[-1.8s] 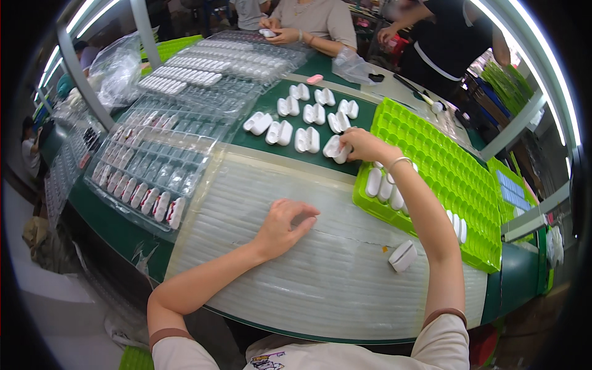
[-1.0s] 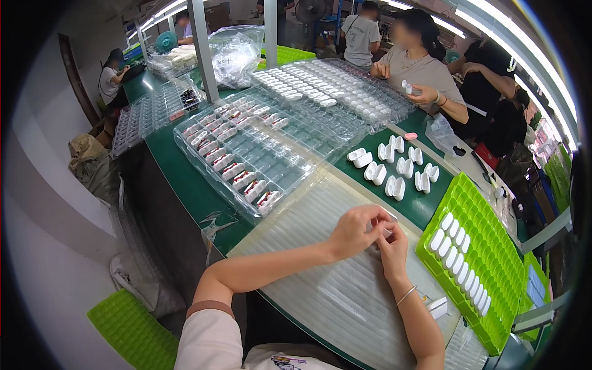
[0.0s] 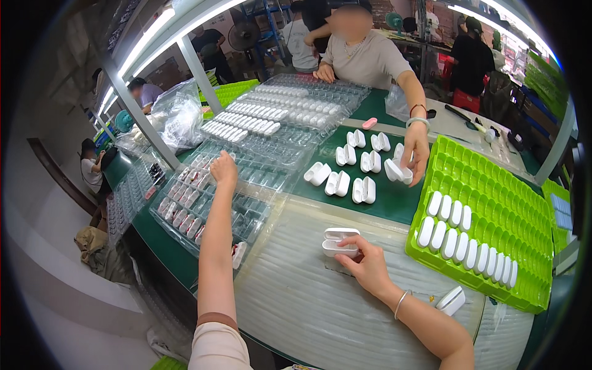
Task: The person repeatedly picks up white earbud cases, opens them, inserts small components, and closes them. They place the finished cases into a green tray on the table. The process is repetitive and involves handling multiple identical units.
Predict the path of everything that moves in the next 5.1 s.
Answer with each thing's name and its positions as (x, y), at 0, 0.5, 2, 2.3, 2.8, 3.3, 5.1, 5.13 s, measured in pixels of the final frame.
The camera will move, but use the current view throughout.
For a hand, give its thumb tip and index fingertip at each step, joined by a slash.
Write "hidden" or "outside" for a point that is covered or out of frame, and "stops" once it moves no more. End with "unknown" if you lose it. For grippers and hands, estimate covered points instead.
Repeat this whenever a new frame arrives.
white earbud case shell with hinged lid: (340, 242) (353, 244) (356, 274) (361, 269) (369, 282) (372, 291) stops
white inner insert with earbud sockets: (230, 157) (336, 226) (350, 252) (350, 259) (351, 287) (354, 292) (369, 299) (369, 299)
left hand: (230, 158)/(225, 159) (347, 233)/(334, 212) (349, 263)/(353, 249) (349, 267)/(348, 261) (348, 287)/(348, 286) (351, 292)/(355, 290) (366, 298)/(375, 293) (366, 298)/(376, 293)
right hand: (337, 258)/(342, 246) (347, 257)/(352, 237) (352, 285)/(357, 263) (355, 282)/(362, 256) (356, 311)/(368, 242) (349, 325)/(365, 249) (361, 327)/(360, 249) (362, 326)/(359, 249)

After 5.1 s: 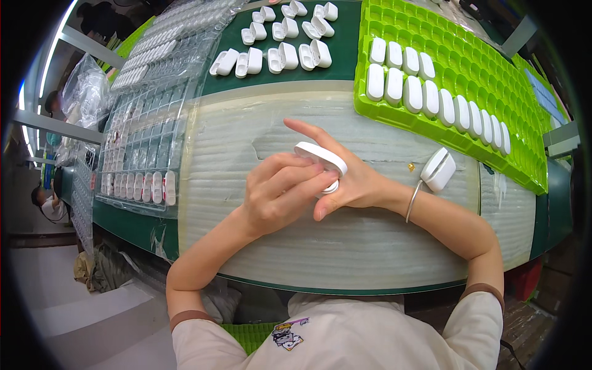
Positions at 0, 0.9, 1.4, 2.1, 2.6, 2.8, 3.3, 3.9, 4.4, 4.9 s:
white earbud case shell with hinged lid: (323, 167) (312, 156) (316, 162) (314, 163) (317, 165) (319, 164) (315, 170) (316, 151) (330, 155) (329, 158)
left hand: (322, 184)/(329, 174) (316, 166)/(298, 153) (330, 178)/(301, 172) (329, 178)/(298, 177) (329, 178)/(303, 177) (330, 178)/(305, 178) (329, 184)/(304, 185) (323, 169)/(293, 164) (329, 186)/(329, 138) (333, 186)/(335, 141)
right hand: (322, 228)/(291, 123) (306, 140)/(321, 133) (312, 117)/(320, 140) (303, 123)/(315, 141) (315, 125)/(321, 142) (318, 121)/(322, 141) (312, 126)/(317, 150) (311, 147)/(304, 122) (320, 161)/(314, 132) (324, 159)/(318, 133)

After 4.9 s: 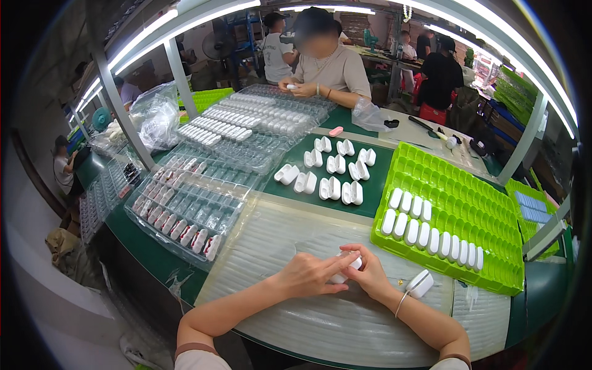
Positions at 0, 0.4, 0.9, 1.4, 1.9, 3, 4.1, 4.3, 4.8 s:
left hand: (344, 286)/(355, 255) (343, 281)/(354, 256) (335, 273)/(347, 254) (333, 278)/(346, 257) (329, 272)/(342, 252) (329, 272)/(344, 250) (329, 272)/(338, 251) stops
right hand: (341, 267)/(341, 249) (343, 263)/(345, 245) (347, 256)/(347, 241) (341, 258)/(341, 242) stops

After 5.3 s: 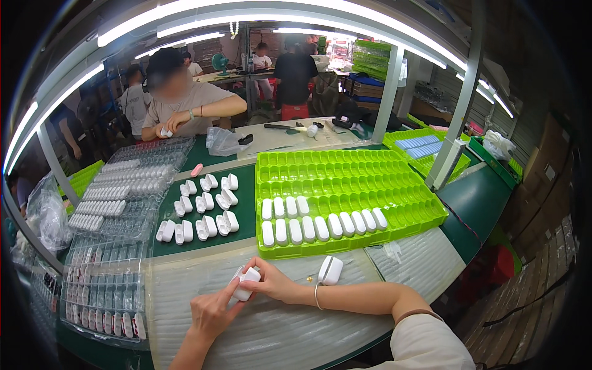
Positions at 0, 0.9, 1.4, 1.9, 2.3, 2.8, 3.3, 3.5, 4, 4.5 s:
left hand: (241, 303)/(237, 280) (243, 302)/(237, 278) (243, 300)/(234, 281) (244, 301)/(237, 277) (243, 301)/(238, 277) (245, 302)/(238, 279) (247, 303)/(235, 281) (264, 315)/(247, 294) (249, 304)/(240, 277) (245, 302)/(228, 286)

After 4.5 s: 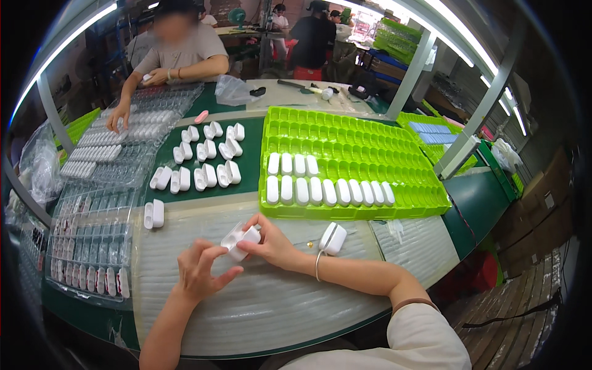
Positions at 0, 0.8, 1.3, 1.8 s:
white earbud case shell with hinged lid: (241, 243) (244, 254) (235, 265) (237, 258)
white inner insert with earbud sockets: (233, 243) (247, 263) (239, 268) (237, 257)
left hand: (239, 263)/(223, 243) (210, 242)/(200, 231) (219, 291)/(222, 247) (225, 263)/(211, 237)
right hand: (239, 242)/(245, 227) (249, 286)/(247, 230) (240, 285)/(231, 237) (237, 268)/(230, 233)

